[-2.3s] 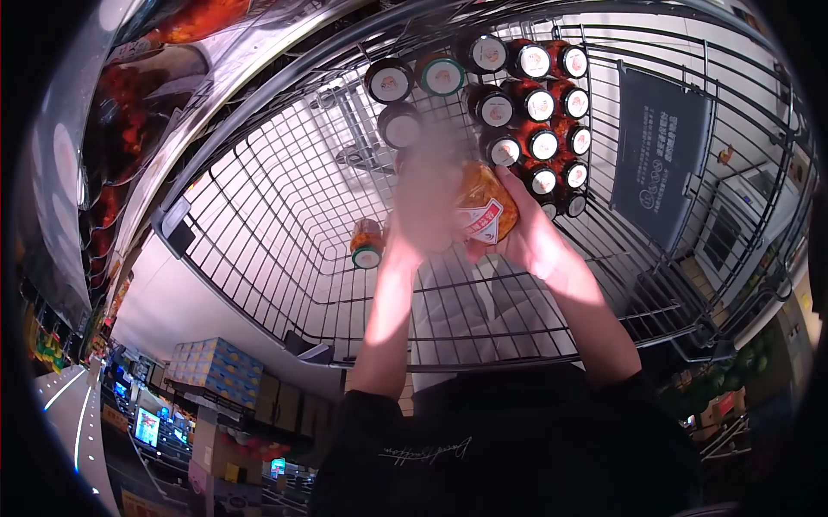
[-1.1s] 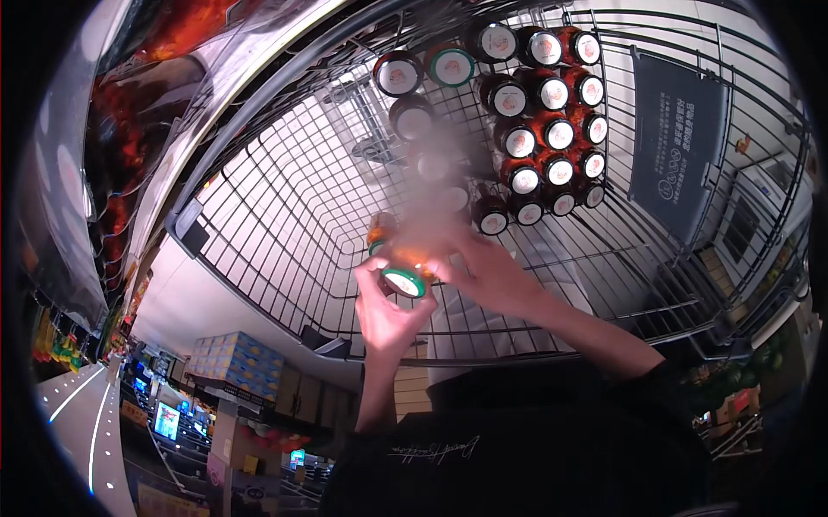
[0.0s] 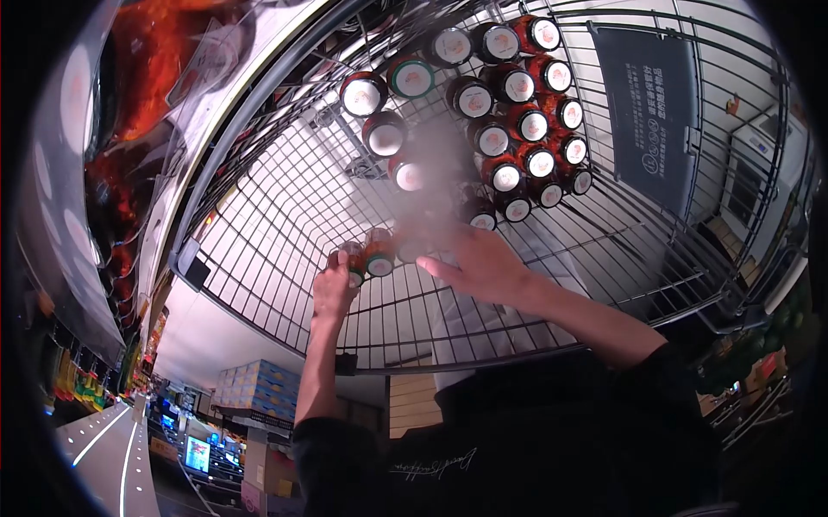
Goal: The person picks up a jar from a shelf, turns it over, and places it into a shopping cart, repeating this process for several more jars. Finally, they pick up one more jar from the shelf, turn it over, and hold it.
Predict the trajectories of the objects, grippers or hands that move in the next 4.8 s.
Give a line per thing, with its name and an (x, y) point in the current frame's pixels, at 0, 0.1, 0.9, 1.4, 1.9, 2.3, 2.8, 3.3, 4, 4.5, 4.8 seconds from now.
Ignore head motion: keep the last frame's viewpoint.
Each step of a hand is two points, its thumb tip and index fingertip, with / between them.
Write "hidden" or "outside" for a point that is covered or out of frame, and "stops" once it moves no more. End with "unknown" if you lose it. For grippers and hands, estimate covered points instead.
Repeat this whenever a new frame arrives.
green-lidded jar of orange chili sauce: (351, 265) (349, 264) (369, 265) stops
green-lidded jar of orange chili sauce: (413, 79) (413, 79) (413, 79) (416, 86) (425, 159) (445, 218) (442, 221) (443, 217) (438, 256) (360, 249) (347, 236)
left hand: (352, 283)/(343, 256) (352, 280)/(342, 254) (426, 99)/(428, 56) (424, 104)/(415, 62) (439, 151)/(415, 140) (409, 173)/(426, 166) (375, 177)/(417, 167) (371, 182)/(421, 175) (391, 253)/(404, 237) (372, 272)/(340, 252) (357, 255)/(337, 224)
right hand: (430, 261)/(420, 234) (432, 255)/(423, 229) (451, 138)/(448, 126) (452, 111)/(436, 113) (444, 143)/(431, 132) (468, 184)/(436, 224) (476, 192)/(430, 233) (447, 263)/(471, 207) (453, 285)/(464, 216) (453, 287)/(450, 243) (456, 277)/(453, 242)

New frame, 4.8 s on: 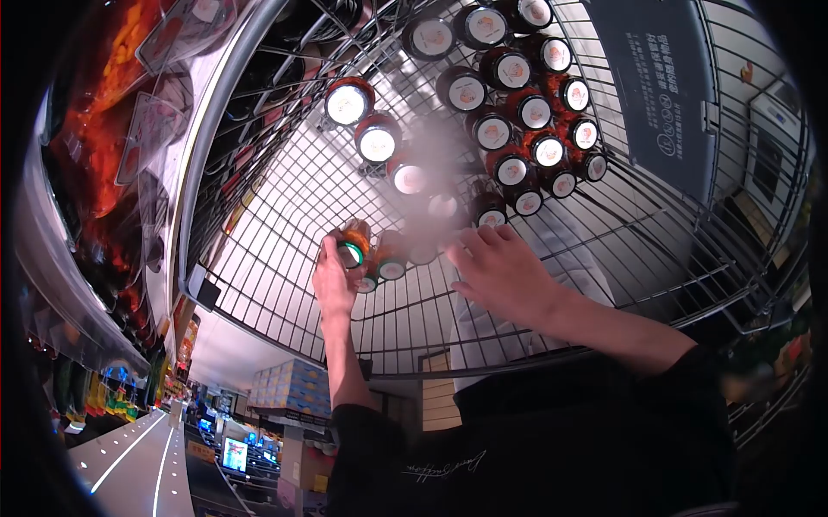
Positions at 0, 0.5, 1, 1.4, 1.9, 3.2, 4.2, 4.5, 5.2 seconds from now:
black-lidded jar of red chili sauce: (376, 141) (376, 141) (376, 141) (376, 141) (376, 141) (376, 141) (380, 139) (397, 134) (415, 119)
black-lidded jar of red chili sauce: (408, 176) (408, 176) (408, 176) (408, 176) (408, 176) (441, 155) (448, 154) stops
black-lidded jar of red chili sauce: (441, 206) (441, 206) (441, 206) (458, 199) (472, 190) stops
left hand: (365, 262)/(341, 233) (367, 267)/(350, 235) (447, 209)/(431, 189) (447, 212)/(439, 188) (465, 199)/(458, 178) (441, 167)/(417, 145) (381, 142)/(366, 136) (394, 138)/(367, 131) (406, 124)/(385, 110)
right hand: (459, 284)/(452, 248) (465, 276)/(457, 245) (471, 272)/(461, 251) stops

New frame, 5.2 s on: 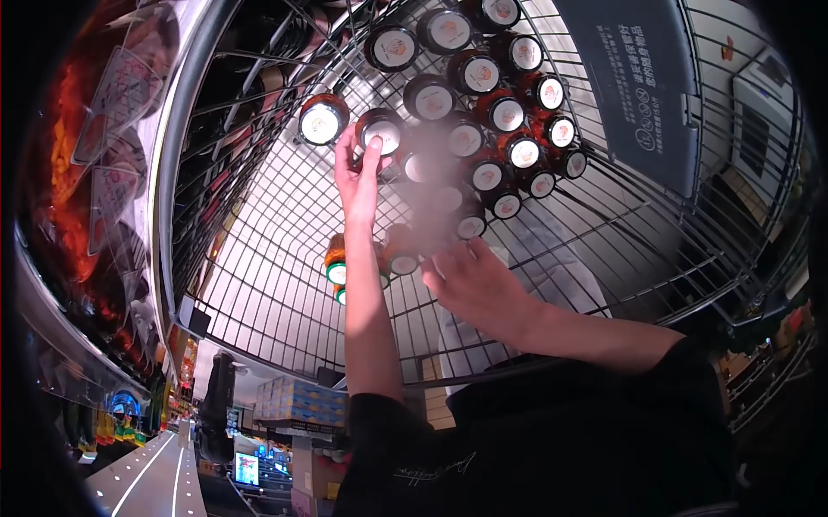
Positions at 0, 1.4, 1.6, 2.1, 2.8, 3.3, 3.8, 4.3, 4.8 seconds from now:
black-lidded jar of red chili sauce: (321, 123) (353, 89) (354, 89) (359, 83) (353, 86) (349, 92) stops
left hand: (373, 139)/(353, 125) (316, 93)/(329, 79) (322, 89)/(330, 79) (412, 64)/(381, 29) (333, 108)/(327, 82) (344, 141)/(321, 102) (378, 200)/(376, 180) (405, 252)/(390, 231) (413, 261)/(396, 237)
right hand: (452, 286)/(434, 262) (449, 281)/(436, 259) (449, 283)/(435, 261) (452, 283)/(438, 261) (447, 286)/(435, 265) (444, 296)/(430, 275) (463, 313)/(461, 295) (459, 297)/(462, 274) (459, 280)/(460, 259)

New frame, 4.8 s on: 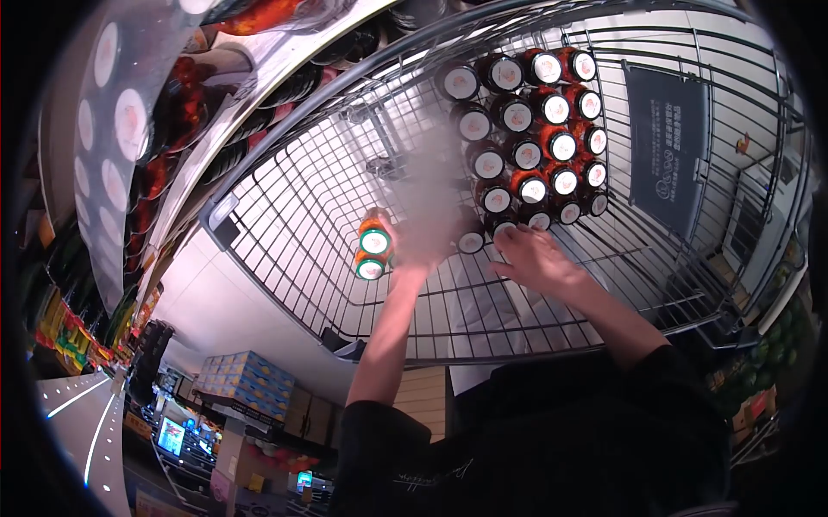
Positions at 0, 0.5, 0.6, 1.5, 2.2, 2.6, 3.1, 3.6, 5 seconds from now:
left hand: (451, 247)/(438, 223) (468, 272)/(441, 241) (477, 281)/(450, 249) (474, 311)/(453, 286) unknown
right hand: (497, 268)/(503, 249) (551, 298)/(560, 264) (562, 311)/(576, 278) (620, 313)/(625, 300) (643, 301)/(646, 298) (642, 292)/(645, 288) (666, 285)/(672, 268) outside unknown

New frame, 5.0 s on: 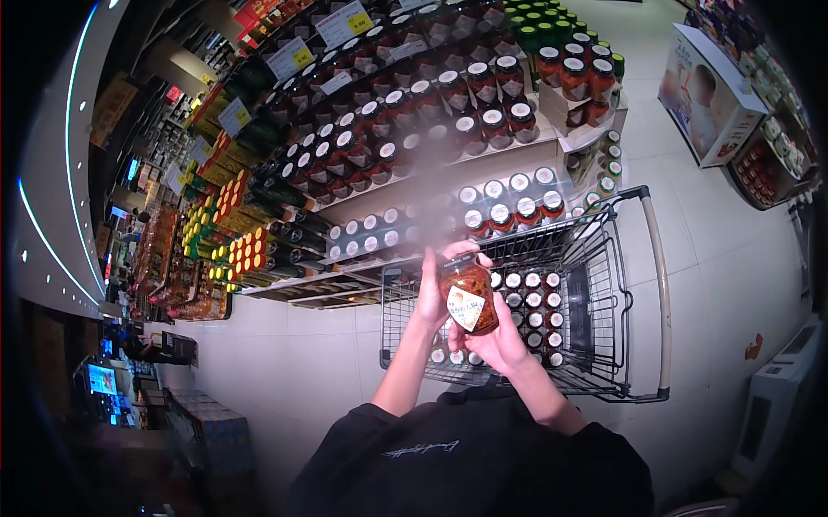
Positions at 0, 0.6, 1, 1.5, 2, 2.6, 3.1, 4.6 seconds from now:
black-lidded chili jar with diamond label: (468, 295) (455, 300) (444, 315) (429, 332) (451, 327) (458, 314) (456, 312) (451, 348)
left hand: (424, 245)/(475, 249) (396, 265)/(438, 263) (365, 288)/(403, 280) (335, 312)/(386, 298) (368, 299)/(419, 287) (387, 304)/(434, 271) (400, 293)/(436, 268) (435, 346)/(440, 333)
right hand: (501, 289)/(454, 305) (469, 306)/(421, 317) (441, 321)/(385, 343) (435, 336)/(375, 362) (469, 344)/(404, 371) (435, 364)/(478, 332) (437, 362)/(481, 325) (457, 374)/(467, 345)

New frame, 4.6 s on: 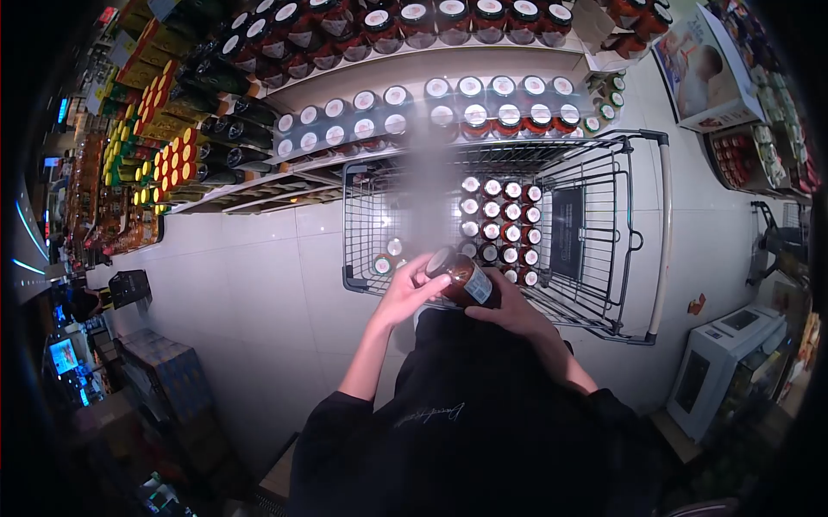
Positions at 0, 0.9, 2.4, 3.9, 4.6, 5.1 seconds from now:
black-lidded chili jar with diamond label: (462, 279) (427, 261) (441, 265) (394, 227) hidden hidden
black-lidded chili jar with diamond label: hidden hidden hidden (285, 16) (328, 6) (305, 108)
left hand: (446, 279)/(447, 259) (448, 270)/(433, 249) (444, 271)/(440, 258) (330, 8)/outside (329, 3)/outside (296, 48)/(281, 38)
right hand: (469, 312)/(474, 272) (451, 266)/(446, 254) (463, 263)/(466, 259) (364, 27)/(351, 32) (363, 4)/(341, 12) (357, 70)/(304, 91)

